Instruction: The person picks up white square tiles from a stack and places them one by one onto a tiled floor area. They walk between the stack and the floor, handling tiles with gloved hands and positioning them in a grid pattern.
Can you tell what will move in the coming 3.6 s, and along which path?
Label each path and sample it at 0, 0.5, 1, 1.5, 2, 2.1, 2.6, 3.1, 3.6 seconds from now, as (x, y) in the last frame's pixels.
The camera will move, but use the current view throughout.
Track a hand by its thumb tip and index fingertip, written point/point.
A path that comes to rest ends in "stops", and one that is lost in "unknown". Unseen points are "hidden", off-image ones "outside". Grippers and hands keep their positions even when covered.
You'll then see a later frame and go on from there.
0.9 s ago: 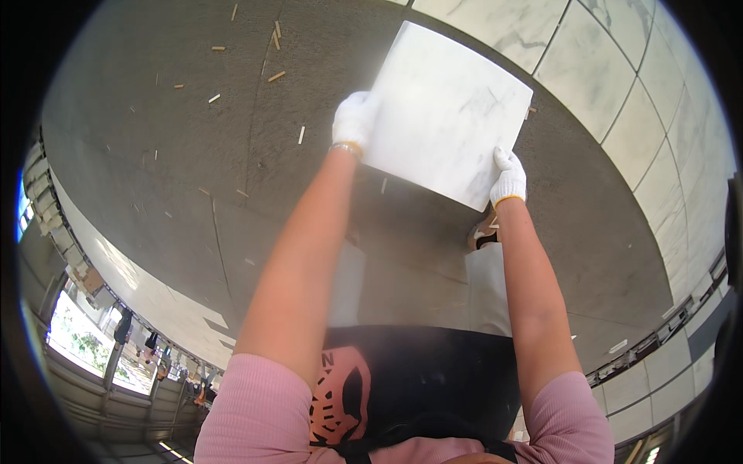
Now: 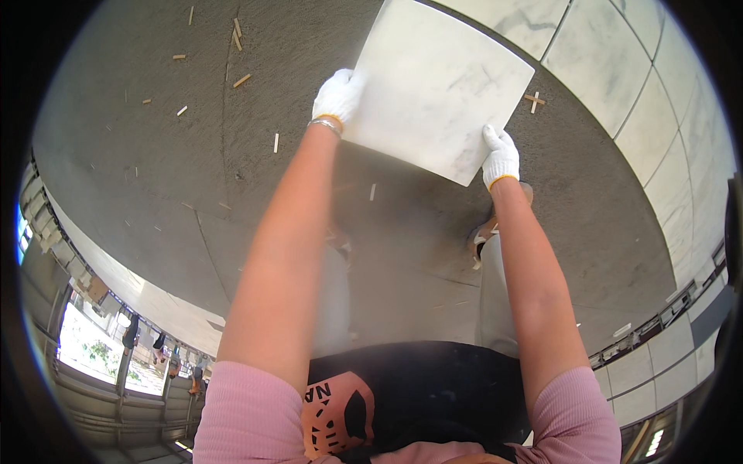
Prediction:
left hand: (364, 73)/(351, 76) (363, 73)/(352, 76) (355, 60)/(338, 62) (363, 100)/(348, 63) (354, 144)/(330, 109) (341, 194)/(315, 161) (285, 374)/(265, 353) (279, 416)/(260, 402) (364, 436)/(355, 417)
right hand: (487, 125)/(484, 121) (487, 123)/(486, 126) (489, 123)/(487, 125) (486, 126)/(493, 140) (498, 214)/(500, 207) (489, 245)/(493, 237) (439, 318)/(442, 314) (474, 361)/(481, 346) (651, 261)/(654, 263)

